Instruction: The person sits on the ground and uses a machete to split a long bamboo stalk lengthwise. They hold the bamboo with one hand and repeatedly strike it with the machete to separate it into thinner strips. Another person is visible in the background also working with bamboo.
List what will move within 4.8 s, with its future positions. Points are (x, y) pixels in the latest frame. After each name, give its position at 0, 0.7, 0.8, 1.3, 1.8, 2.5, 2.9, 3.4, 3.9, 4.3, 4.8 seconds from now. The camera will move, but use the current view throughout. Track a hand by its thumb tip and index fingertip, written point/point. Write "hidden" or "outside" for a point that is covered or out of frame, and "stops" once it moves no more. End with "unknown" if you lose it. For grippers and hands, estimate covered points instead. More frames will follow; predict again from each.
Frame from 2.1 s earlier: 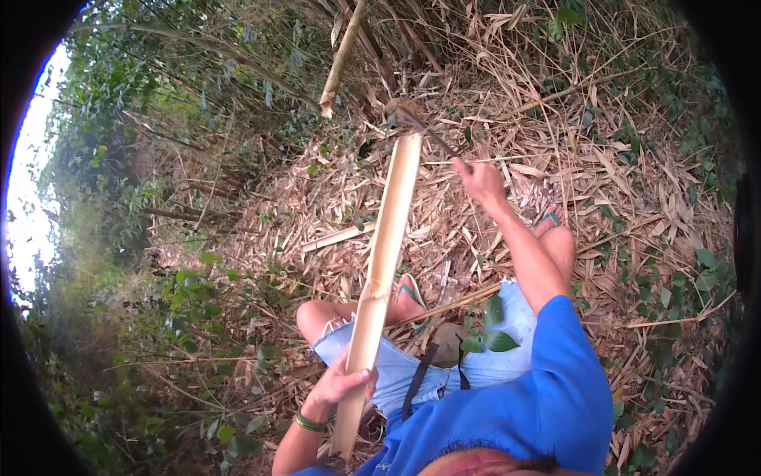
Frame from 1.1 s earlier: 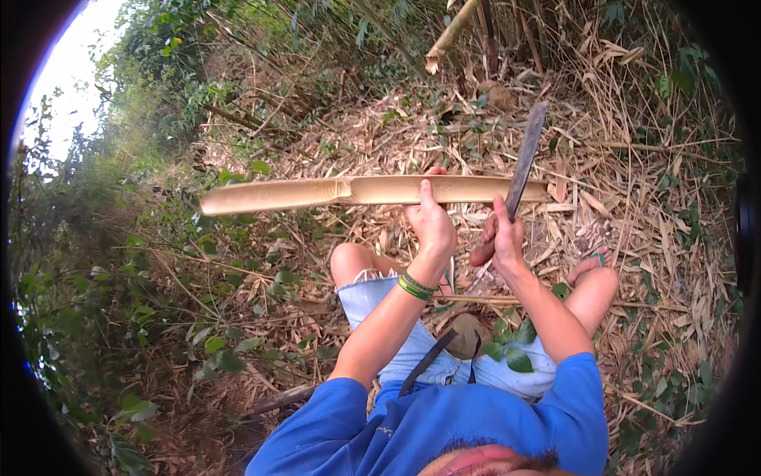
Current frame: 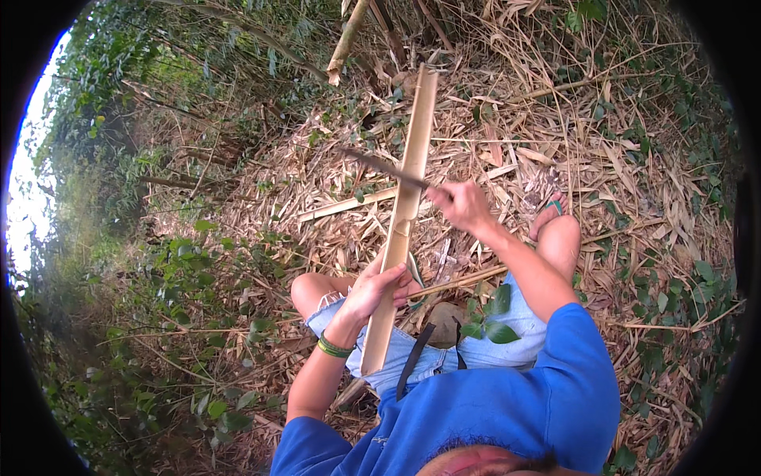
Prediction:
split bamboo half: (405, 214) (390, 228) (401, 229) (388, 235) (383, 245) (408, 268) (379, 232) (382, 242) (372, 261) (361, 303) (357, 284)
machete with reddish-brown handle: (410, 180) (398, 205) (417, 165) (395, 223) (403, 191) (471, 132) (397, 206) (399, 225) (418, 175) (439, 161) (407, 195)
left hand: (404, 266)/(406, 258) (397, 304)/(393, 271) (398, 311)/(394, 277) (395, 322)/(390, 289) (385, 341)/(380, 306) (381, 376)/(381, 335) (382, 298)/(383, 279) (375, 330)/(375, 301) (369, 353)/(370, 322) (352, 377)/(356, 348) (349, 364)/(355, 337)
right hand: (430, 196)/(451, 209) (420, 212)/(445, 206) (430, 189)/(452, 196) (424, 208)/(451, 207) (423, 212)/(448, 205) (471, 145)/(462, 168) (427, 226)/(444, 225) (427, 219)/(450, 211) (440, 189)/(466, 184) (450, 178)/(478, 183) (431, 189)/(458, 195)

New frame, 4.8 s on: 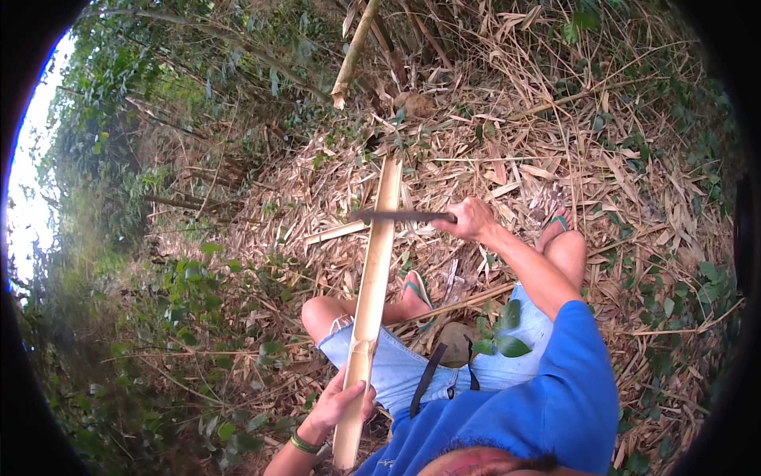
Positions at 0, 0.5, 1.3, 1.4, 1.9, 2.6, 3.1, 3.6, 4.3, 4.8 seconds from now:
split bamboo half: (370, 307) (385, 261) (386, 242) (387, 242) (386, 253) (392, 289) (393, 261) (400, 219) (414, 261) (401, 258)
machete with reddish-brown handle: (416, 217) (466, 199) (392, 256) (394, 258) (407, 230) (500, 142) (472, 152) (399, 233) (423, 209) (423, 213)
left hand: (363, 386)/(368, 359) (380, 327)/(383, 310) (392, 291)/(396, 281) (391, 295)/(396, 285) (384, 331)/(384, 305) (366, 396)/(375, 371) (379, 336)/(387, 309) (408, 296)/(391, 248) (393, 362)/(390, 307) (382, 372)/(378, 319)
right hand: (440, 211)/(466, 215) (463, 194)/(464, 215) (419, 266)/(445, 247) (422, 259)/(447, 246) (436, 237)/(459, 227) (499, 151)/(492, 177) (475, 170)/(481, 192) (429, 242)/(448, 233) (450, 222)/(469, 222) (446, 229)/(470, 223)

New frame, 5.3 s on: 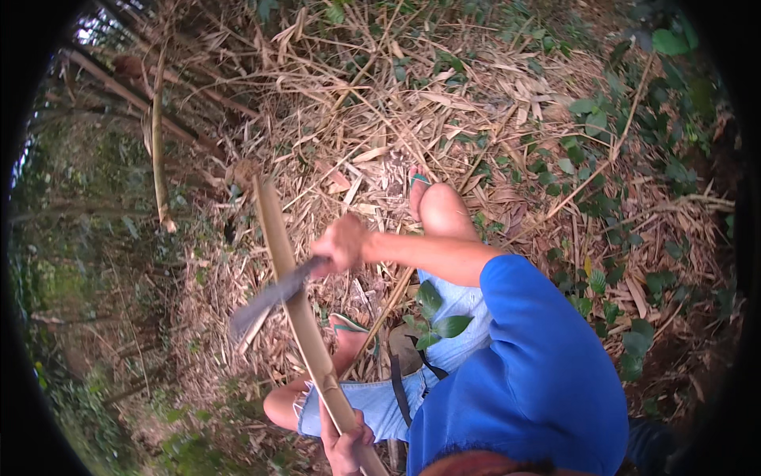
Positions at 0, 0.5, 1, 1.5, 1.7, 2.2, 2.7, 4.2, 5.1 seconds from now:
split bamboo half: (306, 327) (333, 351) (233, 323) (125, 332) (146, 349) (151, 335) (150, 428) (250, 365) (266, 354)
machete with reddish-brown handle: (291, 283) (288, 217) (297, 185) (285, 269) (287, 274) (295, 246) (315, 216) (370, 232) (370, 232)
left hand: (358, 434)/(322, 394) (377, 444)/(343, 405) (309, 406)/(272, 379) (216, 316)/(206, 315) (219, 320)/(208, 321) (120, 461)/(95, 388) (110, 443)/(115, 431) (236, 344)/(216, 349) (257, 331)/(251, 336)
right hand: (311, 265)/(339, 247) (310, 230)/(338, 222) (302, 214)/(314, 223) (298, 295)/(312, 298) (300, 298)/(316, 300) (304, 276)/(314, 276) (306, 225)/(315, 232) (357, 247)/(361, 240) (355, 246)/(359, 241)

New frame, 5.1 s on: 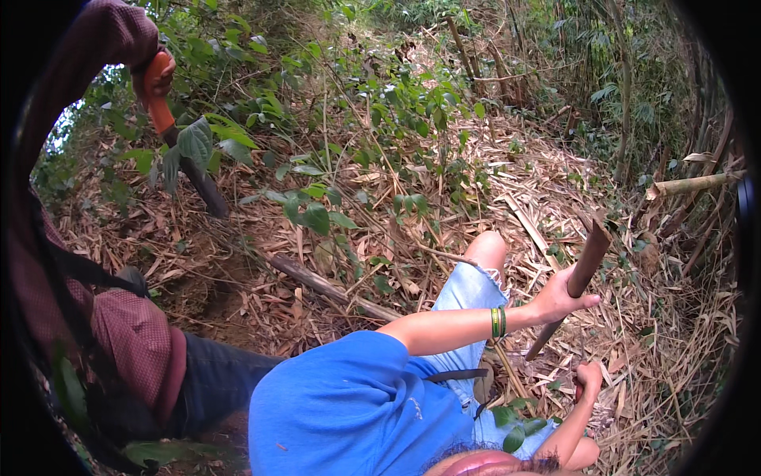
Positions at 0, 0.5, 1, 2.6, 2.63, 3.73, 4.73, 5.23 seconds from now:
split bamboo half: (572, 292) (572, 299) (571, 302) (568, 299) (565, 301) (598, 139) (579, 271) (561, 339)
machete with reddish-brown handle: (580, 386) (579, 385) (581, 386) (604, 335) (605, 335) (599, 342) (599, 334) (606, 348)
left hand: (599, 300)/(589, 283) (598, 311)/(595, 279) (597, 314)/(589, 293) (592, 320)/(583, 306) (591, 324)/(583, 309) (623, 150)/(610, 139) (610, 299)/(603, 286) (589, 366)/(586, 340)
right hand: (577, 369)/(578, 373) (578, 367)/(580, 371) (579, 365)/(585, 369) (596, 331)/(587, 334) (595, 331)/(586, 334) (587, 339)/(585, 345) (603, 328)/(588, 328) (596, 338)/(596, 341)

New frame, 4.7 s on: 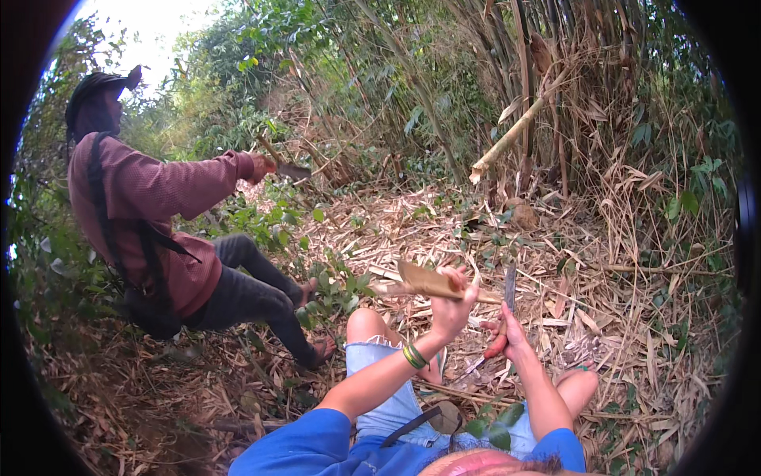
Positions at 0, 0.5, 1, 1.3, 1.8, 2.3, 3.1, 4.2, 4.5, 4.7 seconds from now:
split bamboo half: (442, 286) (472, 341) (462, 345) (467, 345) (459, 338) (448, 316) (474, 306) (462, 322) (461, 339) (460, 347)
machete with reddish-brown handle: (508, 309) (525, 312) (526, 309) (528, 300) (533, 292) (507, 290) (498, 283) (508, 298) (545, 297) (549, 297)
left hand: (476, 286)/(460, 283) (503, 342)/(482, 329) (447, 333)/(465, 344) (454, 354)/(459, 372) (460, 354)/(459, 353) (446, 341)/(448, 342) (446, 364)/(454, 355) (416, 398)/(432, 361) (402, 413)/(419, 374) (404, 416)/(424, 377)
right hand: (505, 303)/(496, 313) (509, 314)/(512, 315) (506, 315)/(511, 320) (505, 313)/(513, 312) (514, 308)/(521, 306) (500, 311)/(509, 314) (512, 310)/(518, 314) (521, 314)/(528, 316) (540, 303)/(542, 307) (544, 304)/(548, 304)

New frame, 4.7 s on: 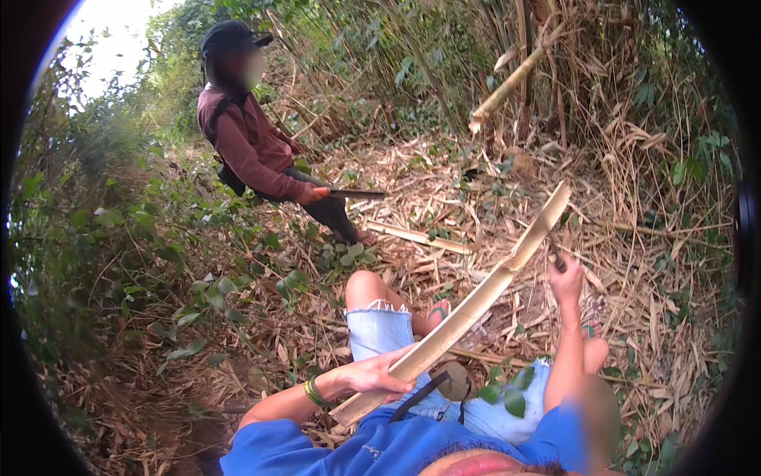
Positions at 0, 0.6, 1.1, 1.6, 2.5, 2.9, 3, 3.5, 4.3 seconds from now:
split bamboo half: (467, 313) (484, 325) (481, 329) (477, 325) (480, 327) (480, 326) (479, 325) (481, 327) (483, 280)
machete with reddish-brown handle: (556, 256) (583, 249) (577, 251) (576, 246) (575, 246) (576, 245) (575, 245) (577, 244) (547, 262)
left hand: (413, 391)/(430, 346) (423, 393)/(441, 352) (427, 386)/(446, 356) (429, 373)/(444, 358) (435, 374)/(449, 363) (438, 373)/(451, 362) (438, 372)/(450, 363) (439, 372)/(447, 367) (473, 330)/(473, 317)
right hand: (552, 262)/(556, 263) (570, 252)/(562, 251) (558, 255)/(555, 258) (555, 251)/(554, 257) (558, 250)/(556, 253) (558, 251)/(556, 250) (557, 251)/(556, 250) (558, 249)/(555, 250) (535, 258)/(539, 263)

